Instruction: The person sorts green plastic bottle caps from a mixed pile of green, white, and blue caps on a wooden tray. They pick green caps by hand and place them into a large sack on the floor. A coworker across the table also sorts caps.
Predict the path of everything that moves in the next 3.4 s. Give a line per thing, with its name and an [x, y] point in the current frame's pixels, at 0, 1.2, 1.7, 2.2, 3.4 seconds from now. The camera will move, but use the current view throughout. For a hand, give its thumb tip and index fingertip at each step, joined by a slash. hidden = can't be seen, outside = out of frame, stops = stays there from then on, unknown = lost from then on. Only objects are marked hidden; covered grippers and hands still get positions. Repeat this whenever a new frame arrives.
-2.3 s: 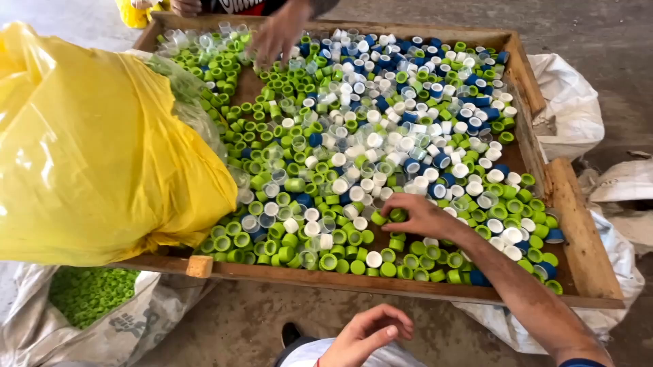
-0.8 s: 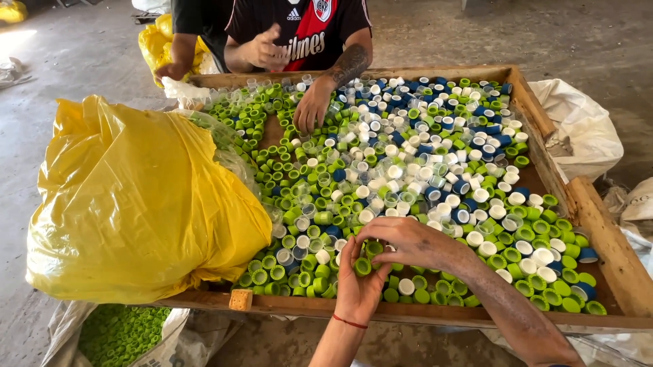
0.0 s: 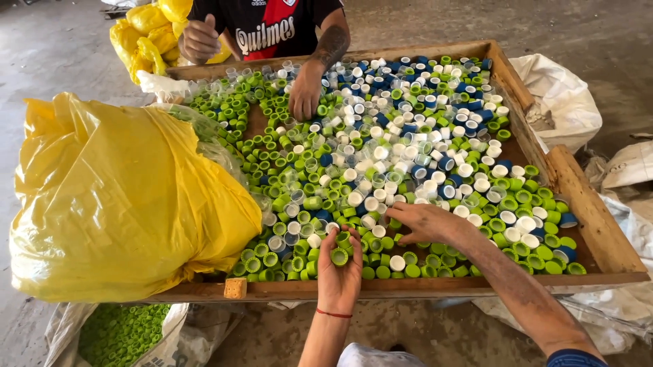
handful of green bottle caps: [342, 251] [339, 262] [341, 262] [343, 263] [333, 286]
a few green bottle caps: hidden hidden [404, 229] [453, 184] [402, 230]
left hand: [333, 232]/[333, 231] [330, 243]/[332, 242] [333, 243]/[334, 242] [335, 242]/[338, 239] [329, 261]/[331, 274]
right hand: [401, 245]/[388, 222] [400, 247]/[392, 221] [400, 237]/[400, 229] [449, 160]/[447, 168] [401, 234]/[393, 228]

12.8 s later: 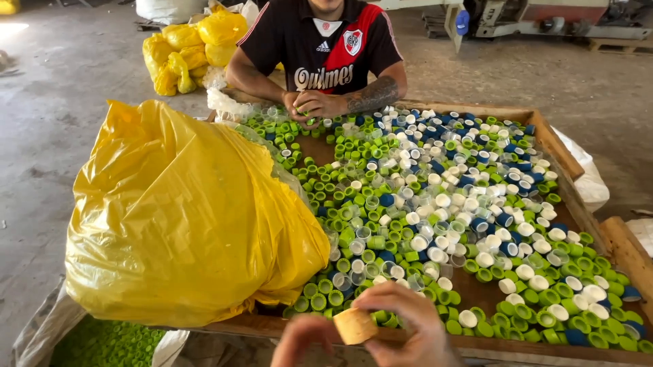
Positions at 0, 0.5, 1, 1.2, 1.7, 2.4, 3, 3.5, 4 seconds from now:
square sandwich cracker: [354, 326] [340, 344] [332, 353] [329, 351] [282, 330] [276, 329] [276, 326] [274, 325] outside
square cracker half: hidden hidden hidden hidden [343, 317] [340, 319] [344, 314] outside hidden
left hand: outside/[319, 316] [335, 353]/[340, 328] [321, 359]/[329, 342] [320, 365]/[325, 337] [291, 343]/[273, 333] [283, 338]/[267, 332] [291, 343]/[258, 322] [283, 336]/[270, 323] outside
right hand: [365, 338]/[359, 301] [343, 355]/[340, 326] outside/[335, 342] outside/[331, 338] [346, 331]/[340, 308] [344, 334]/[338, 309] [355, 322]/[345, 302] outside outside

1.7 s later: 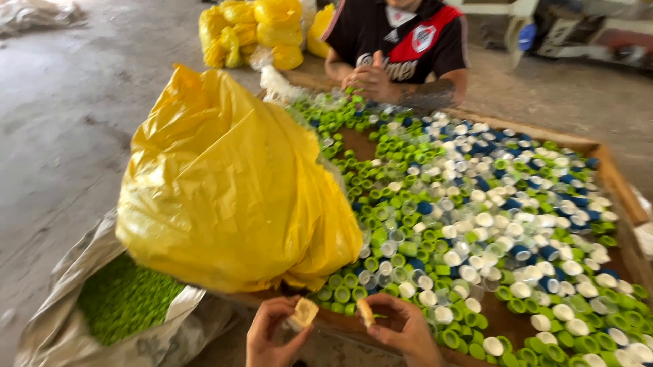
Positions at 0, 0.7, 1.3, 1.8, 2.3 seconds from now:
square sandwich cracker: [304, 312] [298, 309] [297, 307] [297, 305] [214, 365]
square cracker half: [365, 313] [363, 314] [370, 310] outside hidden
left hand: [311, 326]/[295, 313] [303, 320]/[290, 310] [309, 326]/[281, 299] [304, 317]/[294, 303] outside/[208, 366]
right hand: [366, 327]/[364, 303] [364, 330]/[361, 304] [381, 320]/[372, 298] outside outside

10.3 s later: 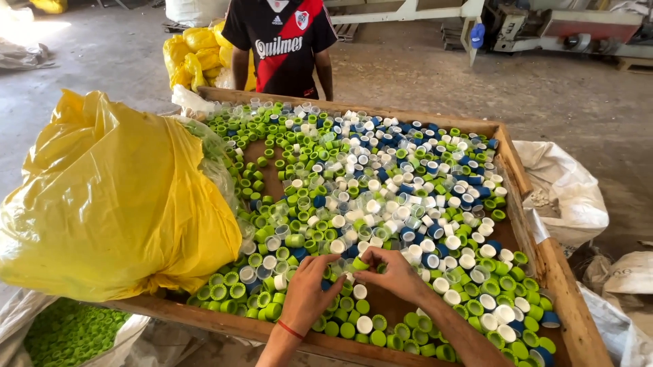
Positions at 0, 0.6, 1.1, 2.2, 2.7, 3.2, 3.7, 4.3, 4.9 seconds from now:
handful of green bottle caps: hidden hidden hidden hidden [321, 212] [310, 242] [310, 249] [308, 252] [299, 260]
a few green bottle caps: hidden hidden hidden hidden [387, 286] hidden hidden hidden [346, 303]
left hand: [344, 279]/[339, 258] [298, 229]/[290, 213] [316, 233]/[322, 224] [328, 238]/[334, 237] [321, 226]/[321, 216] [305, 245]/[306, 239] [302, 251]/[305, 243] [297, 251]/[307, 247] [284, 257]/[291, 262]
right hand: [355, 274]/[364, 272] [404, 245]/[401, 238] [395, 257]/[387, 250] [384, 272]/[377, 265] [372, 290]/[368, 287] [341, 311]/[337, 297] [345, 301]/[339, 292] [342, 306]/[333, 297] [335, 313]/[340, 302]

